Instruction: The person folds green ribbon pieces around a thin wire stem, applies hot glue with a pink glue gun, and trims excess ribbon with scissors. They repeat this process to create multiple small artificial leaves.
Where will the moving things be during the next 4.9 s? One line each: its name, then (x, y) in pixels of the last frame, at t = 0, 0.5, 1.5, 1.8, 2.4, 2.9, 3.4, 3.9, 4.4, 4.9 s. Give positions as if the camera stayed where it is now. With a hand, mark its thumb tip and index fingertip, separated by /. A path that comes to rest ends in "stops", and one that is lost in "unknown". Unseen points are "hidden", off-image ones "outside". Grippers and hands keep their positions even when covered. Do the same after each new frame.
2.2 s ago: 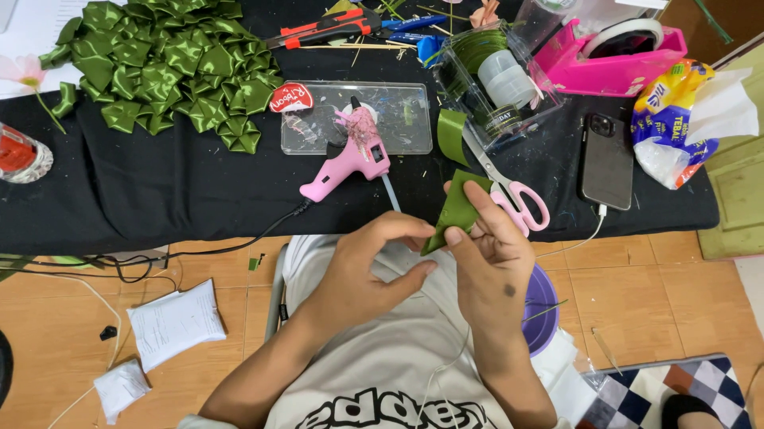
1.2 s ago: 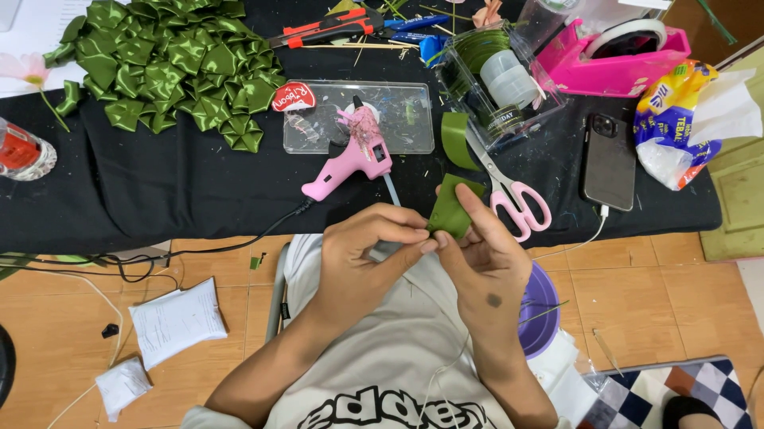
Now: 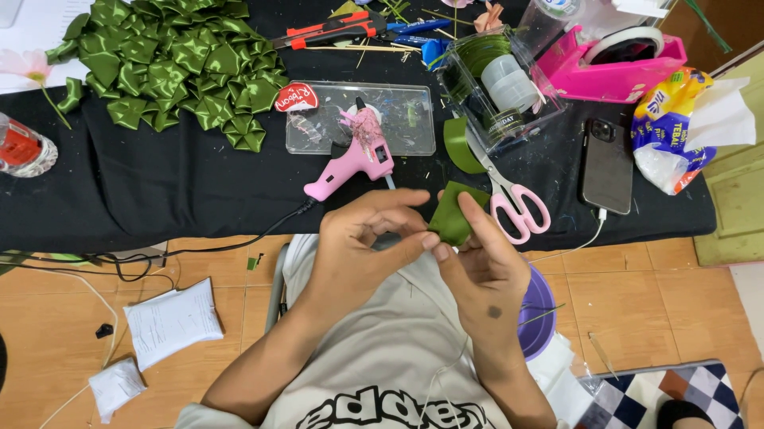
green satin ribbon piece: (454, 213) (463, 212) (454, 215) (449, 214) (459, 211) (467, 211) (465, 209) (463, 170) (549, 161) (545, 151)
green satin ribbon piece: (458, 144) (467, 156) (468, 163) (470, 168) (471, 167) (467, 172) (513, 195) (553, 215) (509, 251) hidden
left hand: (435, 242)/(427, 198) (376, 201)/(382, 193) (435, 235)/(442, 225) (433, 232)/(437, 226) (435, 232)/(429, 213) (358, 192)/(379, 206) (352, 186)/(355, 194) (369, 193)/(378, 235) (380, 192)/(382, 235) (380, 172)/(396, 208)
right hand: (435, 244)/(467, 194) (450, 239)/(481, 189) (436, 243)/(473, 196) (432, 242)/(469, 195) (439, 238)/(478, 190) (449, 235)/(488, 190) (448, 235)/(484, 190) (456, 196)/(488, 157) (527, 186)/(572, 142) (513, 186)/(571, 132)

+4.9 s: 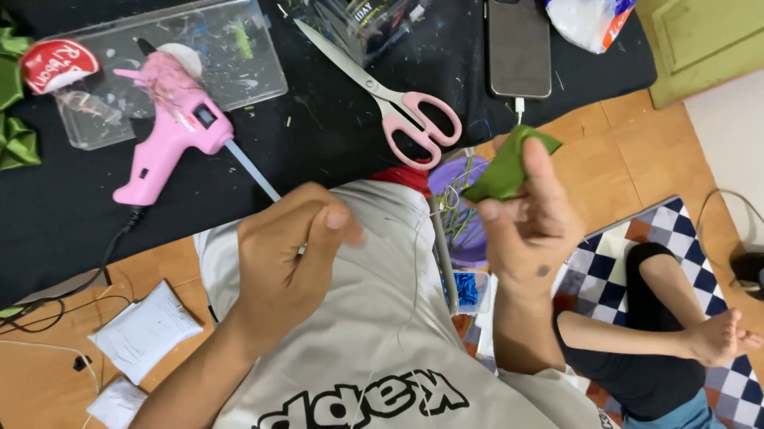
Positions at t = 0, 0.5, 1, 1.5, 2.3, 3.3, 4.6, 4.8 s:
green satin ribbon piece: (507, 168) (437, 204) (407, 232) (403, 257) (412, 247) (409, 256) (411, 266) (413, 261)
left hand: (336, 211)/(359, 240) (388, 239)/(395, 199) (376, 225)/(390, 212) (393, 240)/(407, 225) (411, 257)/(410, 213) (414, 267)/(416, 225) (410, 285)/(432, 229) (413, 279)/(424, 256)
right hand: (479, 203)/(531, 149) (404, 247)/(468, 187) (411, 251)/(440, 226) (419, 269)/(423, 265) (433, 259)/(444, 255) (426, 278)/(431, 272) stops

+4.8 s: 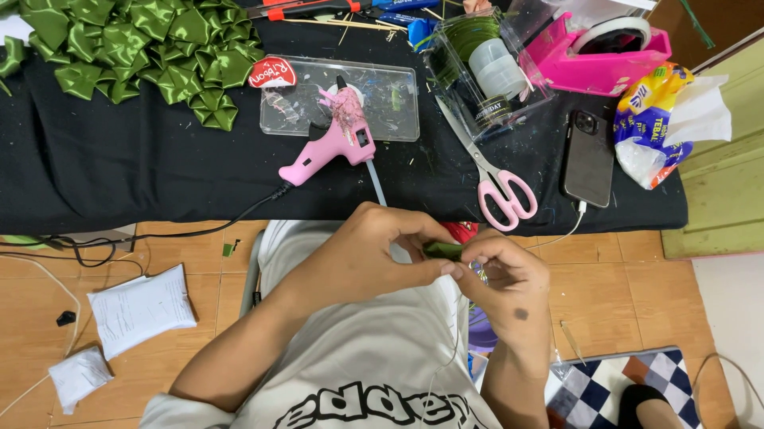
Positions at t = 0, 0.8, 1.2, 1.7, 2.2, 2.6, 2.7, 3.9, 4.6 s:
green satin ribbon piece: (444, 250) (441, 244) (442, 247) (438, 251) (431, 239) (433, 238) (433, 238) (240, 87) hidden
left hand: (448, 268)/(460, 245) (441, 246)/(454, 241) (441, 248)/(452, 245) (439, 256)/(448, 248) (439, 251)/(445, 241) (442, 250)/(447, 242) (443, 250)/(446, 245) (209, 88)/(233, 96) (166, 61)/(184, 107)
right hand: (449, 266)/(462, 262) (446, 256)/(452, 256) (443, 261)/(451, 264) (441, 262)/(447, 265) (442, 261)/(445, 262) (442, 261)/(446, 262) (441, 262)/(445, 263) (436, 259)/(435, 231) (512, 107)/(514, 102)

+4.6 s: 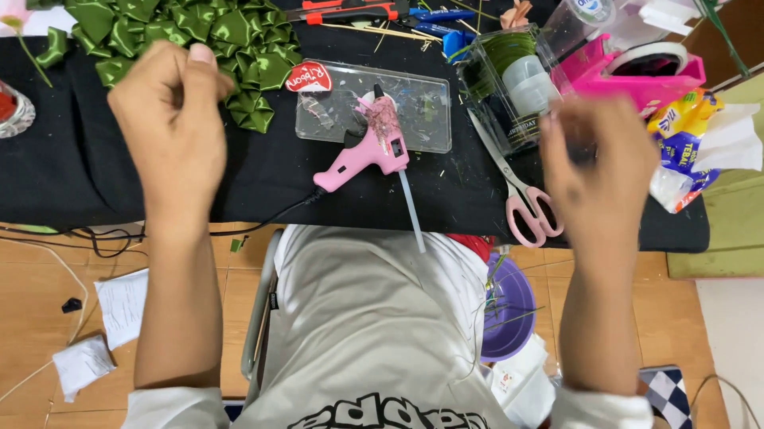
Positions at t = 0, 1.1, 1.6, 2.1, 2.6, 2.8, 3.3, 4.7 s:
green satin ribbon piece: hidden (540, 174) (513, 215) (507, 214) (511, 207) (509, 209) (515, 210) (503, 229)
pink hot glue gun: (378, 143) (396, 182) (440, 228) (438, 219) (437, 235) (440, 234) (422, 174) (406, 140)
left hand: (213, 52)/(225, 99) (375, 208)/(411, 187) (411, 259)/(426, 213) (409, 247)/(423, 217) (406, 261)/(423, 225) (409, 261)/(426, 220) (397, 201)/(405, 160) (475, 261)/(462, 261)
right hand: (549, 117)/(551, 113) (522, 188)/(544, 167) (489, 235)/(515, 197) (490, 230)/(514, 192) (491, 226)/(520, 188) (488, 225)/(516, 188) (496, 228)/(527, 189) (480, 252)/(511, 220)

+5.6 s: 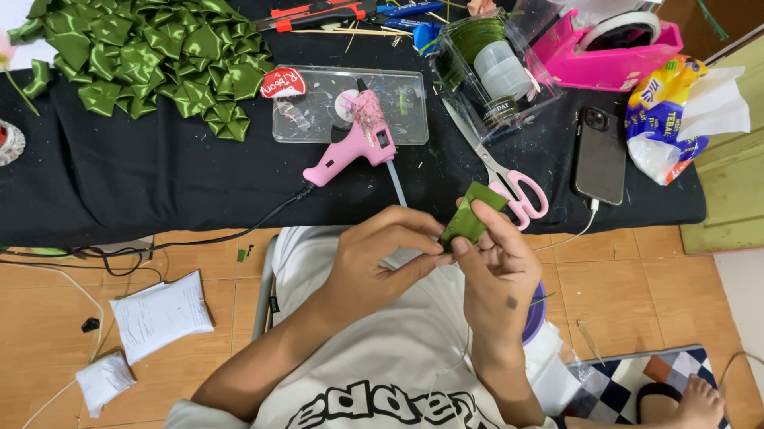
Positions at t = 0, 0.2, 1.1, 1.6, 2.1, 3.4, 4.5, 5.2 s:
green satin ribbon piece: (469, 217) (467, 215) (464, 216) (471, 214) (424, 241) (435, 236) (436, 240) (437, 232)
left hand: (445, 252)/(445, 246) (446, 247)/(443, 241) (440, 234)/(423, 207) (450, 234)/(450, 216) (419, 214)/(417, 185) (442, 242)/(435, 186) (440, 255)/(447, 193) (444, 245)/(447, 234)
right hand: (453, 240)/(476, 204) (449, 241)/(470, 205) (447, 246)/(467, 210) (452, 244)/(478, 208) (433, 256)/(438, 243) (455, 249)/(459, 246) (440, 251)/(455, 240) (444, 245)/(455, 244)

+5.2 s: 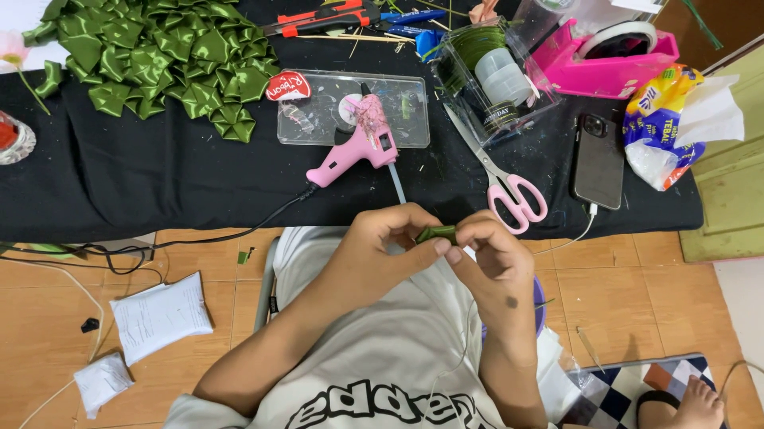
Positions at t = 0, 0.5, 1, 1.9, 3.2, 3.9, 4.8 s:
green satin ribbon piece: (437, 234) (442, 244) (431, 227) (387, 213) (372, 205) (364, 198) (365, 202)
pink-handled scissors: (495, 173) (495, 173) (495, 173) (490, 182) (467, 255) (464, 260) (460, 269)
left hand: (443, 246)/(447, 236) (443, 240)/(445, 232) (442, 243)/(441, 207) (399, 221)/(385, 182) (393, 212)/(380, 171) (380, 206)/(367, 172) (382, 211)/(369, 177)
right hand: (443, 247)/(454, 246) (439, 252)/(448, 254) (447, 245)/(467, 231) (501, 226)/(517, 190) (488, 284)/(486, 251) (478, 290)/(476, 257) (470, 301)/(467, 264)

